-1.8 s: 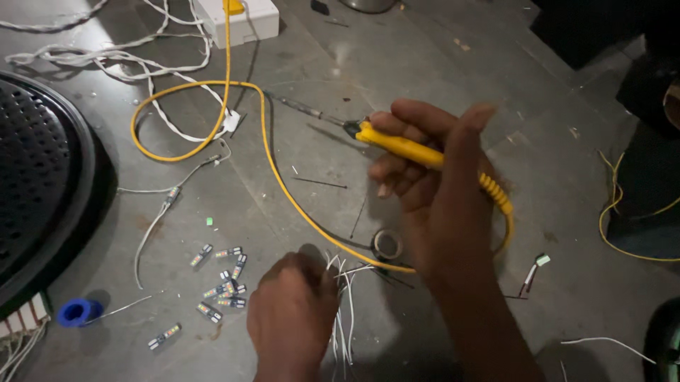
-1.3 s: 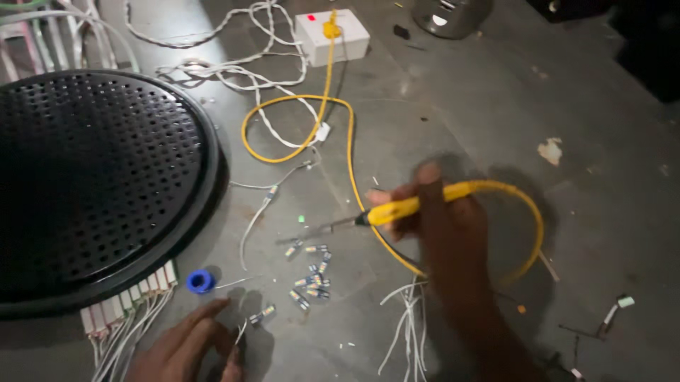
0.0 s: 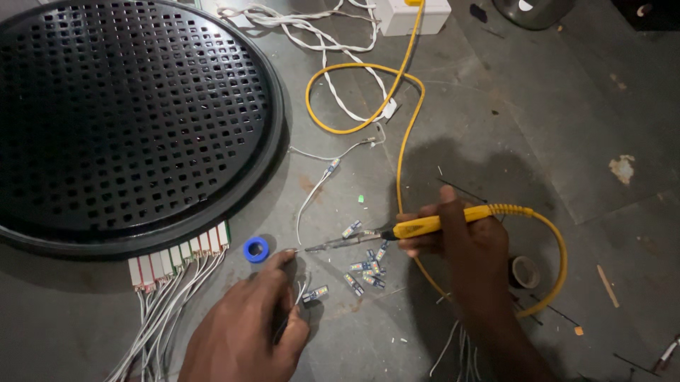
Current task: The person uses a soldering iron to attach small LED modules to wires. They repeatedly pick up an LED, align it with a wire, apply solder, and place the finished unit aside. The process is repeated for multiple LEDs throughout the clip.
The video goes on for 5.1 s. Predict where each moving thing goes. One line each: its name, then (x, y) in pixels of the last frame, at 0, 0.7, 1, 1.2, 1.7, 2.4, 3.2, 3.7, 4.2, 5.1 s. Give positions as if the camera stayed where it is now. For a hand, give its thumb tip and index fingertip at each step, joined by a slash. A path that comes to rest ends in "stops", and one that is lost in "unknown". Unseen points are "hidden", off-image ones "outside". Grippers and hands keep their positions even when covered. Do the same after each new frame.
yellow soldering iron: (423, 225) (478, 251) (420, 229) (388, 242) (392, 237) (393, 234) (422, 242) (430, 246) (436, 253) (476, 286)
short white wire pair: (301, 294) (270, 301) (278, 299) (290, 302) (272, 318) (260, 305) (292, 313) (294, 313) (299, 309) (300, 314)
left hand: (297, 319)/(289, 290) (272, 306)/(270, 300) (277, 298)/(279, 304) (290, 306)/(288, 307) (268, 304)/(287, 326) (265, 300)/(279, 306) (304, 319)/(294, 303) (306, 325)/(290, 321) (306, 332)/(291, 327) (306, 328)/(297, 329)
right hand: (451, 195)/(427, 215) (484, 240)/(465, 232) (363, 279)/(359, 257) (342, 309)/(341, 282) (343, 299)/(342, 271) (347, 287)/(346, 266) (406, 259)/(395, 228) (421, 260)/(413, 226) (445, 268)/(431, 233) (559, 288)/(490, 283)

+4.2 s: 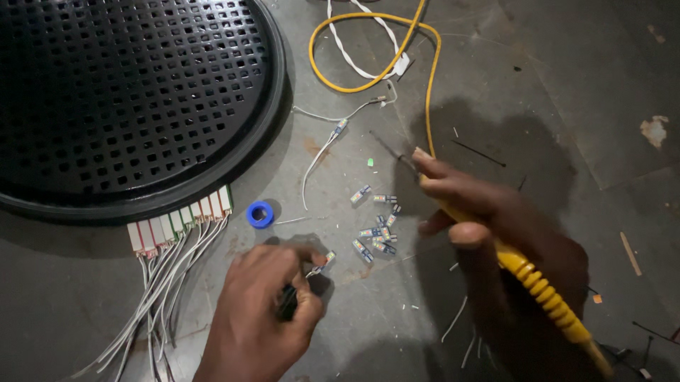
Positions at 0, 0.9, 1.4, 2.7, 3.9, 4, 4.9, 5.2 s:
yellow soldering iron: (462, 215) (509, 253) (463, 289) (431, 287) (440, 282) (441, 281) (472, 275) (495, 241)
right hand: (475, 231)/(455, 194) (625, 253)/(523, 250) (533, 256)/(478, 274) (484, 236)/(435, 267) (499, 231)/(444, 266) (502, 232)/(444, 268) (503, 263)/(461, 258) (511, 251)/(461, 219)

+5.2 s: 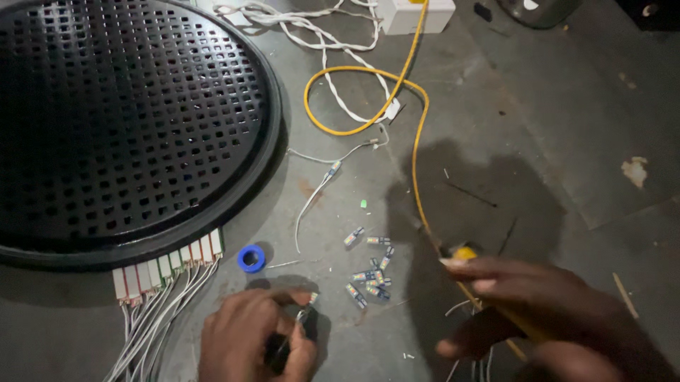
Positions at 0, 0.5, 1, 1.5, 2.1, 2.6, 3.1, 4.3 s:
yellow soldering iron: (497, 297) (414, 256) (413, 254) (384, 261) (349, 264) (347, 265) (346, 265) (352, 260)
short white wire pair: (289, 337) (315, 337) (291, 343) (283, 340) (293, 325) (293, 322) stops
small LED module: (308, 306) (349, 319) (345, 317) (323, 318) (303, 319) (301, 321) (299, 319) (305, 314)
left hand: (297, 341)/(286, 336) (318, 337)/(310, 328) (308, 330)/(303, 321) (297, 336)/(288, 324) (288, 341)/(280, 321) (287, 336)/(277, 322) (292, 338)/(278, 310) (287, 333)/(280, 314)
right hand: (515, 310)/(459, 271) (359, 344)/(362, 309) (351, 338)/(356, 304) (333, 336)/(331, 306) (309, 333)/(306, 305) (310, 335)/(308, 312) (327, 338)/(305, 310) (311, 326)/(309, 300)

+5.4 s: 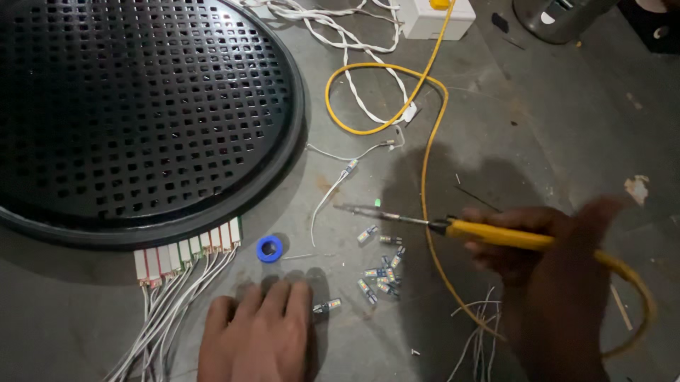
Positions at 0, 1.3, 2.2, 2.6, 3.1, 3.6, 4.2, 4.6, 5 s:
yellow soldering iron: (491, 233) (456, 242) (485, 232) (502, 277) (457, 314) (434, 315) (413, 326) (422, 318) (413, 318)
short white wire pair: (314, 310) (315, 313) (315, 313) (315, 314) (316, 315) (306, 322) stops
left hand: (292, 324)/(294, 292) (311, 323)/(299, 299) (312, 321)/(301, 308) (313, 319)/(296, 311) (313, 321)/(295, 320) (313, 322)/(294, 326) stops
right hand: (583, 201)/(499, 222) (492, 193)/(464, 229) (564, 199)/(495, 226) (582, 259)/(522, 264) (505, 295)/(485, 280) (473, 276)/(440, 304) (392, 249)/(379, 276) (451, 284)/(423, 309) (432, 274)/(412, 301)

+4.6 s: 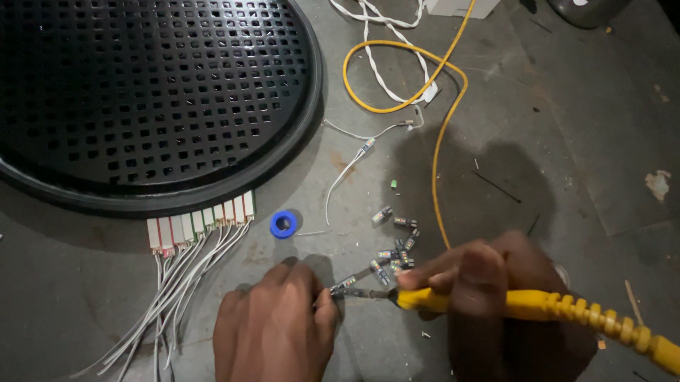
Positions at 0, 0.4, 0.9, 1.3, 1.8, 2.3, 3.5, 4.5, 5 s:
yellow soldering iron: (448, 301) (441, 301) (435, 292) (437, 288) (430, 294) (426, 290) (489, 278) (402, 243) (413, 235)
short white wire pair: (319, 300) (322, 296) (328, 294) (327, 292) (324, 293) (324, 293) (321, 301) (325, 294) (319, 282)
left hand: (324, 299)/(306, 302) (325, 297)/(309, 304) (328, 296)/(310, 298) (326, 292)/(308, 298) (325, 301)/(311, 306) (324, 299)/(308, 306) (330, 297)/(313, 302) (326, 301)/(306, 303) (325, 287)/(319, 279)
right hand: (484, 267)/(447, 292) (465, 255)/(437, 284) (440, 243)/(430, 275) (446, 230)/(435, 265) (436, 237)/(428, 274) (426, 237)/(428, 270) (454, 239)/(429, 226) (363, 308)/(350, 278) (357, 295)/(359, 259)

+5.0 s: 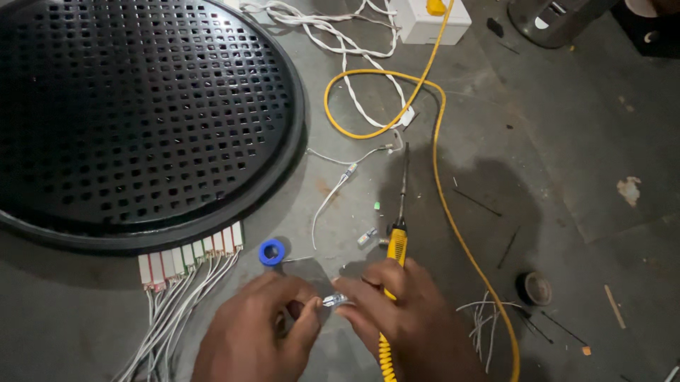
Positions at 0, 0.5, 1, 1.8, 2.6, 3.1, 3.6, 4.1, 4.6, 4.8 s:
yellow soldering iron: (395, 257) (404, 256) (402, 256) (536, 221) (551, 215) (592, 208) (653, 215) outside outside outside
short white wire pair: (310, 307) (298, 315) (302, 317) (358, 244) (385, 161) (367, 166) stops
small LED module: (337, 300) (338, 303) (337, 307) (390, 223) (402, 153) (408, 160) stops
left hand: (316, 311)/(310, 303) (317, 310)/(311, 306) (318, 313)/(310, 306) (363, 247)/(356, 242) (379, 193)/(383, 169) (390, 251)/(392, 218) (369, 278)/(379, 242) (369, 339)/(383, 311) (537, 359)/(510, 322) (517, 325)/(510, 332)
right hand: (347, 316)/(346, 282) (349, 316)/(351, 288) (350, 317)/(354, 294) (482, 247)/(490, 224) (488, 245)/(494, 226) (529, 236)/(536, 213) (579, 242)/(595, 216) (637, 229)/(638, 203) outside outside

